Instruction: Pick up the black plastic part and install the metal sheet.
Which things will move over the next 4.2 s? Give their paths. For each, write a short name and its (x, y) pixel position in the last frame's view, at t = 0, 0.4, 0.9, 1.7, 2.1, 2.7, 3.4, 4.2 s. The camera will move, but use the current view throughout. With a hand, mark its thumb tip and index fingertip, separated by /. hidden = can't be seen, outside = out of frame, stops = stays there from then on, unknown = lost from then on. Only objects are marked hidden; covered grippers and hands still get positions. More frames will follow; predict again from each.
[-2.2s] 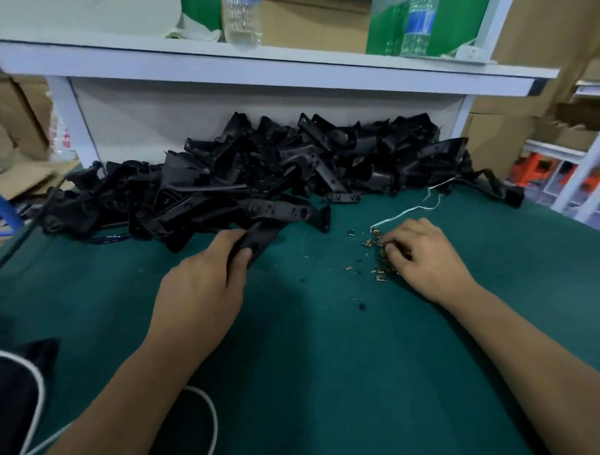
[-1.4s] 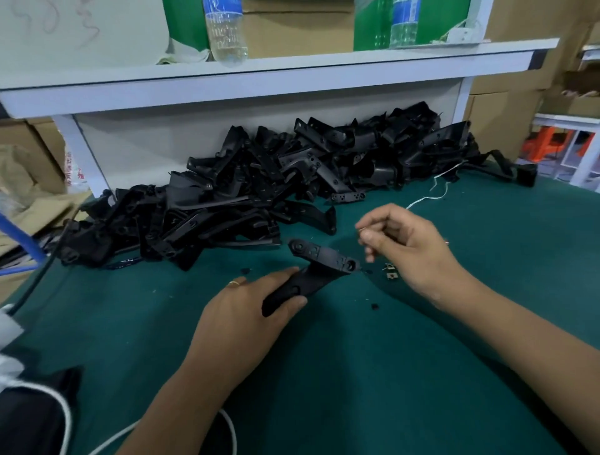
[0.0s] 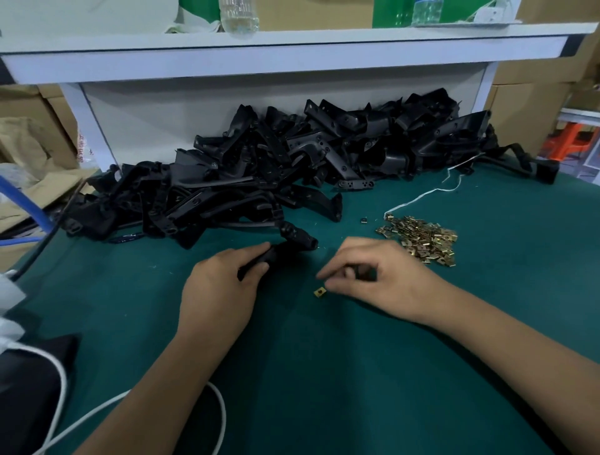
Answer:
black plastic bracket: (284, 250) (294, 257) (311, 266) (313, 269) (314, 269) (312, 267) (311, 267) (310, 260)
brass metal clip: (320, 292) (331, 265) (345, 230) (335, 246) (335, 245) (331, 243) stops
left hand: (263, 261)/(268, 239) (274, 266)/(281, 245) (288, 276)/(297, 254) (288, 278)/(299, 254) (287, 278)/(300, 254) (287, 276)/(299, 255) (289, 276)/(298, 254) (292, 273)/(299, 252)
right hand: (327, 286)/(322, 279) (333, 268)/(334, 256) (352, 237)/(355, 228) (342, 246)/(341, 236) (342, 246)/(339, 237) (336, 245)/(333, 236) (333, 246)/(329, 234) (322, 256)/(323, 235)

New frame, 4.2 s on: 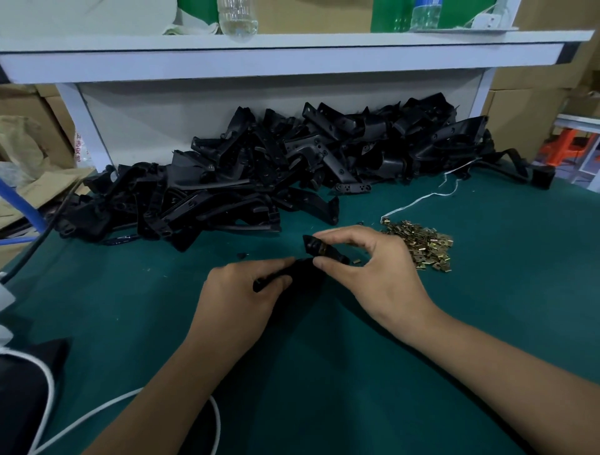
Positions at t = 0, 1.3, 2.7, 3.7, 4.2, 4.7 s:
brass metal clip: (322, 249) (306, 238) (319, 249) stops
brass metal clip: hidden (355, 261) (339, 252) (339, 254) stops
left hand: (287, 277)/(294, 256) (276, 272)/(279, 252) (281, 274)/(289, 252) stops
right hand: (317, 261)/(319, 239) (359, 263)/(356, 259) (343, 250)/(332, 247) (342, 250)/(334, 250) (342, 250)/(335, 252) (341, 256)/(335, 247)

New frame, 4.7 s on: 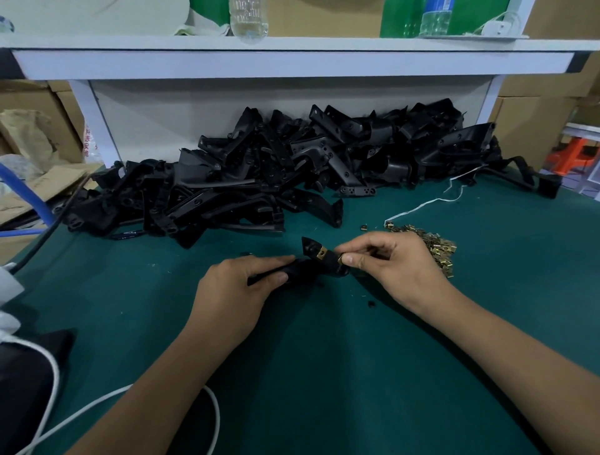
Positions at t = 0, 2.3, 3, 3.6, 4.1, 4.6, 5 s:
black plastic bracket: (321, 207) (321, 207) (350, 206) (298, 231) (281, 231) (289, 241) (298, 245)
brass metal clip: hidden hidden hidden hidden (377, 268) (340, 236) (331, 235)

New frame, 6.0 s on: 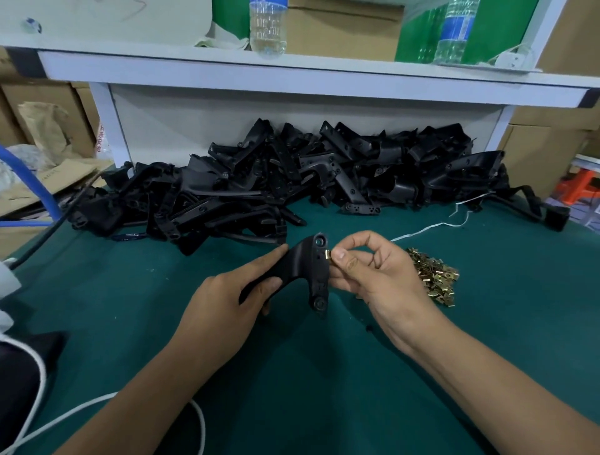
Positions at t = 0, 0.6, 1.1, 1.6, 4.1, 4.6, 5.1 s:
black plastic bracket: (300, 263) (285, 244) (290, 254) (287, 253) hidden hidden hidden
brass metal clip: (327, 254) (307, 239) (313, 251) (308, 247) hidden hidden hidden
left hand: (275, 279)/(285, 244) (267, 268)/(267, 225) (270, 274)/(269, 236) (264, 272)/(266, 237) unknown
right hand: (336, 252)/(338, 251) (361, 236)/(349, 231) (392, 268)/(391, 263) (395, 257)/(393, 265) unknown

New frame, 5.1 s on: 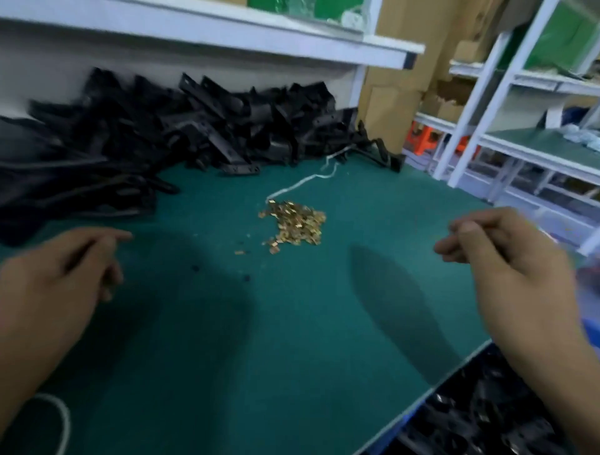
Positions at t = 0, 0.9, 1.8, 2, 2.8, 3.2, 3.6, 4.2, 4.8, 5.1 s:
black plastic bracket: (229, 157) (218, 163) (177, 255) (176, 256) (167, 245) (174, 248) (172, 248) (173, 243) (169, 237) (170, 236)
brass metal clip: hidden hidden hidden (259, 213) (241, 228) (230, 237) (220, 234) (201, 229) (194, 225) (195, 227)

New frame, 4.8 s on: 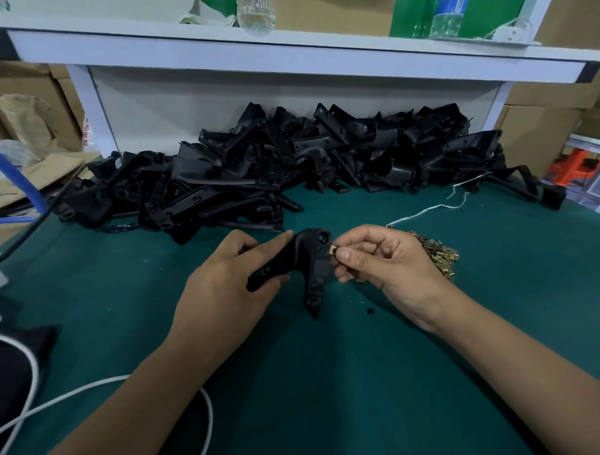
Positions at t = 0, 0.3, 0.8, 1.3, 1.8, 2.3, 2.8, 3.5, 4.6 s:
black plastic bracket: (296, 255) (297, 255) (297, 258) (308, 279) (292, 251) stops
brass metal clip: (333, 250) (333, 252) (326, 255) (330, 272) (312, 239) (314, 241) (314, 240) (312, 238) (310, 236)
brass metal clip: hidden hidden hidden hidden hidden hidden hidden (339, 277) (316, 270)
left hand: (283, 277)/(287, 230) (283, 278)/(287, 229) (283, 280)/(293, 229) (297, 297)/(311, 245) (283, 274)/(282, 225) stops
right hand: (342, 256)/(333, 247) (343, 258)/(334, 248) (337, 265)/(333, 257) (334, 277)/(318, 249) (424, 231)/(416, 231) (390, 241)/(396, 243) (351, 276)/(345, 258) (342, 275)/(343, 275) (321, 275)/(326, 264)

